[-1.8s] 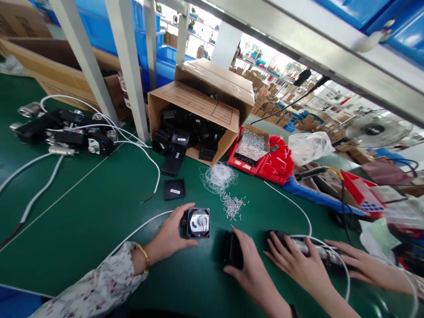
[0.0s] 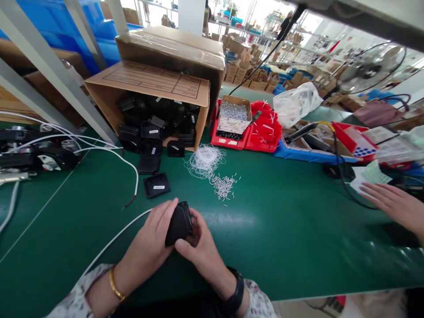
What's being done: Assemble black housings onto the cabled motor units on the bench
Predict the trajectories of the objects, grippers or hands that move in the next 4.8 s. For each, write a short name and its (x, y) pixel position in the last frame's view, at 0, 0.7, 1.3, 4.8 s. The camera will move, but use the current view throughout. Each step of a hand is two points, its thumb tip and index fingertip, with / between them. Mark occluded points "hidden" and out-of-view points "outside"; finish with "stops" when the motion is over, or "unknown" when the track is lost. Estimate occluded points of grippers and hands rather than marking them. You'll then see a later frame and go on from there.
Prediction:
cabled motor unit with metal valve: (187, 226) (195, 215) (193, 215) (185, 219)
black plastic housing: (178, 223) (182, 221) (186, 209) (184, 235)
left hand: (174, 232)/(179, 203) (176, 227)/(187, 203) (187, 220)/(183, 193) (173, 235)/(176, 218)
right hand: (178, 242)/(187, 210) (200, 206)/(195, 197) (196, 203)/(192, 192) (177, 257)/(185, 228)

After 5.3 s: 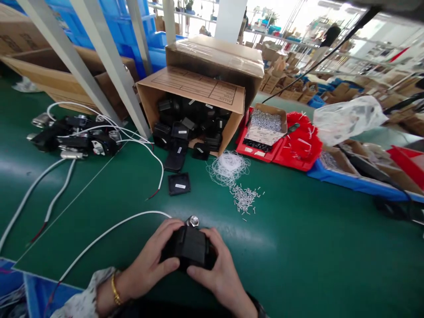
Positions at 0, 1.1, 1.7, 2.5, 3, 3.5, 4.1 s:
cabled motor unit with metal valve: (192, 228) (225, 257) (236, 254) stops
black plastic housing: (189, 247) (218, 269) (239, 271) stops
left hand: (179, 261)/(187, 230) (218, 275)/(223, 243) (233, 194)/(236, 196) (226, 232)/(230, 241) unknown
right hand: (188, 269)/(194, 240) (260, 232)/(257, 230) (261, 214)/(259, 215) (254, 248)/(251, 252) unknown

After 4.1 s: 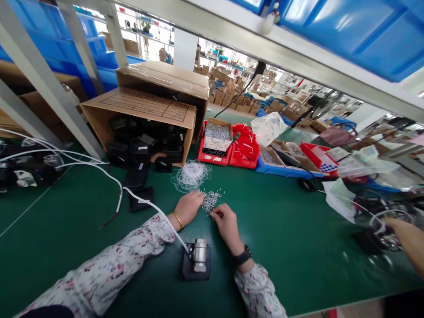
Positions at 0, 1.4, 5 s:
left hand: (201, 202)/(203, 206) (186, 280)/(179, 282) unknown
right hand: (213, 213)/(214, 217) (215, 278)/(213, 281) (204, 204)/(204, 207)

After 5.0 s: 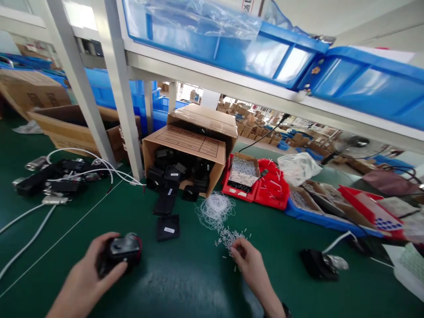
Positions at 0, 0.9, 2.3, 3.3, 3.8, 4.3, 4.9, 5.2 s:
cabled motor unit with metal valve: hidden (198, 247) (203, 244) (200, 245) (207, 246) stops
thin white gasket ring: hidden (228, 189) (268, 251) (202, 258) (208, 244) stops
right hand: (231, 246)/(231, 249) (231, 180)/(230, 182) (276, 244)/(277, 242) (208, 248)/(208, 250) (216, 230)/(216, 232) (206, 230)/(199, 226) (206, 228)/(203, 230) (205, 228)/(202, 232)

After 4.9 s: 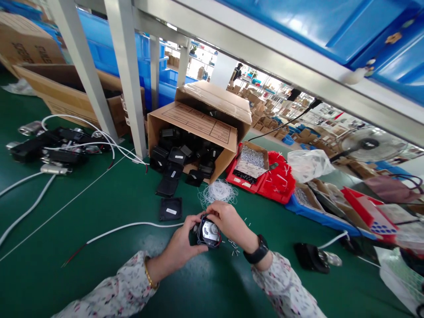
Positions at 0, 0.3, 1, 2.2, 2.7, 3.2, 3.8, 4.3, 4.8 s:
black plastic housing: (171, 208) (171, 208) (171, 208) (171, 208) (171, 208) (217, 184) (266, 239) (220, 234) (215, 223)
left hand: (206, 249)/(202, 223) (206, 250)/(199, 234) (204, 252)/(208, 219) (204, 236)/(207, 208) (203, 243)/(208, 215) (204, 251)/(206, 217) (206, 249)/(206, 213) (209, 250)/(208, 213) (211, 237)/(216, 213)
right hand: (210, 215)/(207, 217) (208, 215)/(205, 219) (212, 217)/(212, 222) (220, 245)/(222, 216) (207, 211)/(205, 209) (219, 193)/(218, 195) (266, 247)/(277, 230) (224, 251)/(227, 219) (220, 235)/(213, 233)

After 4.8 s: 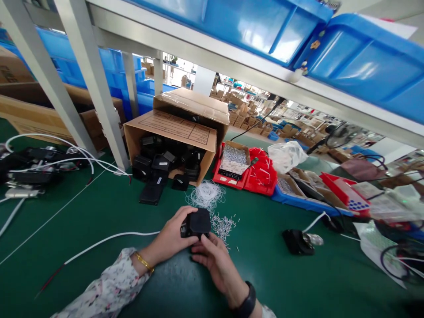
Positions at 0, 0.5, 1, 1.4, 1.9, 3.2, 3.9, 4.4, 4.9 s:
cabled motor unit with metal valve: (187, 230) (187, 251) (198, 238) (216, 246) stops
black plastic housing: (199, 223) (190, 235) (195, 251) (217, 259) stops
left hand: (196, 237)/(200, 212) (193, 241)/(195, 226) (197, 256)/(199, 232) (196, 235)/(207, 228) (212, 226)/(214, 228) (212, 223)/(209, 222) (214, 229)/(213, 232) (209, 233)/(216, 232) (189, 248)/(189, 230)
right hand: (204, 234)/(199, 233) (190, 257)/(195, 235) (213, 256)/(200, 247) (235, 234)/(233, 228) (234, 229)/(231, 229) (234, 256)/(230, 256) (233, 250)/(233, 252) (232, 246)/(228, 246) (231, 243)/(233, 247)

